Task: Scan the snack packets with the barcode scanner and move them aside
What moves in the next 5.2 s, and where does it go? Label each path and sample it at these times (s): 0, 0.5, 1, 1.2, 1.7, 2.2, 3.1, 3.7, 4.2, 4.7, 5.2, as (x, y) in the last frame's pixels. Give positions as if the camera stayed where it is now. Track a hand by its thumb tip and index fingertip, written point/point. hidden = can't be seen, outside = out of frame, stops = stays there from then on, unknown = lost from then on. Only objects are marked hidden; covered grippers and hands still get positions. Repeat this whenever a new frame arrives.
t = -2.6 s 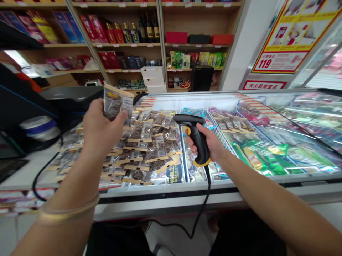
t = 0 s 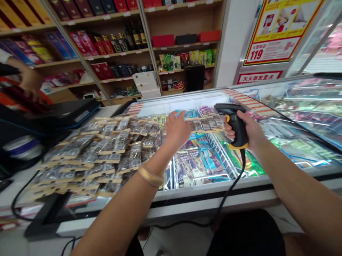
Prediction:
black and yellow barcode scanner: (236, 123) (171, 136) (173, 141) (186, 133) (191, 144) (197, 137) (236, 122) (176, 131) (170, 144) stops
clear snack packet with tan edges: hidden (84, 144) (90, 128) (149, 122) (157, 129) (158, 127) (196, 123) hidden hidden (198, 123) (198, 123)
clear snack packet with tan edges: hidden hidden hidden hidden hidden hidden hidden hidden (120, 131) (132, 131) (130, 128)
left hand: (185, 122)/(184, 113) (92, 141)/(73, 139) (97, 126)/(87, 120) (140, 119)/(141, 117) (152, 125)/(152, 125) (152, 123)/(151, 118) (197, 120)/(193, 114) (123, 132)/(111, 130) (127, 129)/(118, 126) (134, 126)/(132, 125) (132, 123)/(130, 123)
right hand: (234, 110)/(226, 119) (165, 122)/(161, 134) (168, 127)/(166, 139) (179, 122)/(179, 132) (182, 134)/(183, 146) (188, 123)/(184, 135) (235, 109)/(226, 117) (174, 117)/(166, 128) (164, 131)/(159, 143) (161, 136)/(163, 148) (164, 131)/(163, 145)

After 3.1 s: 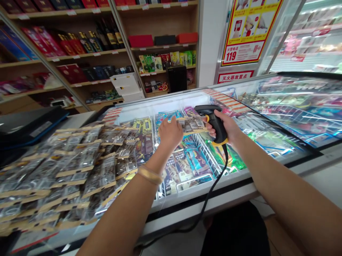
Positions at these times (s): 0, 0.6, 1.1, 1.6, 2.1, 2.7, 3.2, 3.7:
black and yellow barcode scanner: (215, 122) (153, 138) (146, 153) (149, 157) (149, 154) (222, 118) (220, 123) (172, 130)
clear snack packet with tan edges: hidden hidden (94, 143) (108, 141) (104, 138) (174, 118) (180, 125) hidden
left hand: (178, 123)/(175, 117) (93, 144)/(78, 144) (97, 141)/(86, 138) (106, 136)/(105, 135) (103, 133)/(102, 134) (173, 110)/(168, 107) (182, 121)/(174, 114) (68, 137)/(65, 126)
right hand: (212, 110)/(205, 118) (149, 123)/(142, 136) (138, 140)/(135, 154) (136, 146)/(140, 158) (139, 140)/(140, 155) (219, 105)/(212, 117) (217, 112)/(210, 119) (167, 115)/(161, 128)

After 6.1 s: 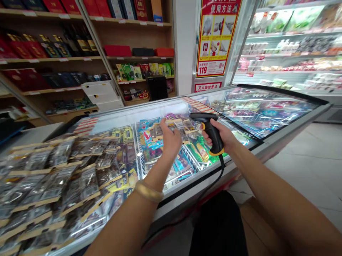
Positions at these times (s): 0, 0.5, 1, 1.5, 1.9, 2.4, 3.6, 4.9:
black and yellow barcode scanner: (211, 131) (215, 137) (187, 134) (111, 169) (114, 175) (142, 153) (179, 135) (177, 149)
clear snack packet with tan edges: (176, 131) (198, 140) (198, 142) (198, 145) stops
clear snack packet with tan edges: hidden hidden hidden (28, 198) (11, 196) (94, 146) (131, 138) hidden
left hand: (175, 129)/(168, 119) (195, 139)/(192, 136) (139, 132)/(138, 127) (32, 185)/outside (19, 191)/outside (91, 138)/(86, 136) (131, 131)/(122, 126) (108, 159)/(109, 154)
right hand: (208, 119)/(203, 128) (210, 127)/(207, 134) (184, 121)/(179, 132) (98, 155)/(101, 168) (102, 165)/(106, 176) (132, 142)/(134, 151) (171, 122)/(168, 135) (172, 138)/(170, 147)

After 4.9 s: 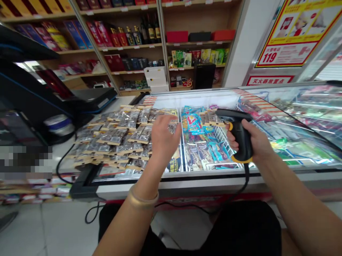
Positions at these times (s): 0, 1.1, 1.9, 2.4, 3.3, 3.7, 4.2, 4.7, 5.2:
black and yellow barcode scanner: (239, 132) (203, 146) (209, 154) (218, 147) (261, 138) (241, 141) (207, 156) (207, 157) (204, 164)
clear snack packet with tan edges: hidden (161, 128) (166, 129) (166, 125) (225, 135) (232, 138) stops
clear snack packet with tan edges: hidden hidden hidden hidden hidden hidden (160, 151) (160, 139) (165, 137)
left hand: (177, 124)/(178, 120) (160, 131)/(157, 125) (165, 135)/(158, 133) (168, 131)/(155, 121) (223, 140)/(216, 130) (164, 137)/(160, 131) (167, 147)/(158, 147) (161, 134)/(157, 137) (165, 131)/(161, 136)
right hand: (240, 120)/(229, 129) (204, 139)/(195, 144) (205, 147)/(200, 154) (220, 137)/(209, 144) (260, 124)/(253, 134) (242, 127)/(231, 136) (202, 142)/(197, 152) (204, 143)/(198, 151) (199, 152)/(195, 160)

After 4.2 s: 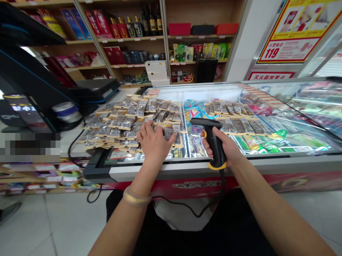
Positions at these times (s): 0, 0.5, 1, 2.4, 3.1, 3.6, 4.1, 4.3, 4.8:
black and yellow barcode scanner: (213, 139) (213, 140) (211, 145) (258, 127) (246, 125) (185, 126) (188, 126) (207, 117) (220, 122)
clear snack packet with tan edges: (169, 134) (172, 118) (175, 118) (215, 121) (210, 123) (210, 123) (210, 123) hidden hidden
clear snack packet with tan edges: hidden hidden hidden hidden hidden (134, 108) (140, 96) (167, 101) (181, 106)
left hand: (173, 134)/(164, 133) (169, 119)/(165, 123) (172, 117)/(168, 123) (207, 121)/(203, 119) (180, 116)/(178, 108) (139, 112)/(131, 110) (138, 100)/(137, 102) (164, 101)/(163, 103) (181, 110)/(177, 111)
right hand: (209, 126)/(203, 136) (211, 127)/(204, 136) (207, 133)/(201, 143) (260, 113)/(249, 122) (246, 113)/(236, 122) (181, 114)/(178, 123) (183, 113)/(180, 123) (204, 104)/(197, 115) (218, 112)/(207, 122)

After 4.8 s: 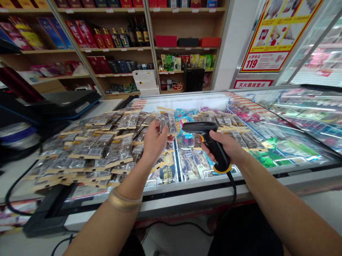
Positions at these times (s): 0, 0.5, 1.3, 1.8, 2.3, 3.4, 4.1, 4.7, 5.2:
black and yellow barcode scanner: (212, 143) (210, 146) (248, 135) (246, 138) (220, 135) (157, 152) (212, 148) (212, 148) (263, 132)
clear snack packet with tan edges: (166, 124) (167, 124) (206, 129) (204, 136) (197, 141) (197, 141) hidden hidden hidden
clear snack packet with tan edges: hidden hidden hidden hidden hidden (103, 129) (168, 127) (168, 128) (218, 127)
left hand: (167, 127)/(163, 129) (169, 129)/(164, 130) (204, 133)/(195, 123) (210, 140)/(198, 131) (147, 122)/(144, 119) (97, 123)/(90, 133) (165, 123)/(160, 129) (166, 124)/(161, 129) (218, 123)/(210, 111)
right hand: (208, 132)/(197, 142) (206, 134)/(201, 145) (248, 120)/(238, 132) (244, 125)/(237, 135) (219, 122)/(209, 132) (148, 142)/(150, 152) (207, 139)/(199, 147) (208, 138)/(201, 148) (264, 118)/(252, 129)

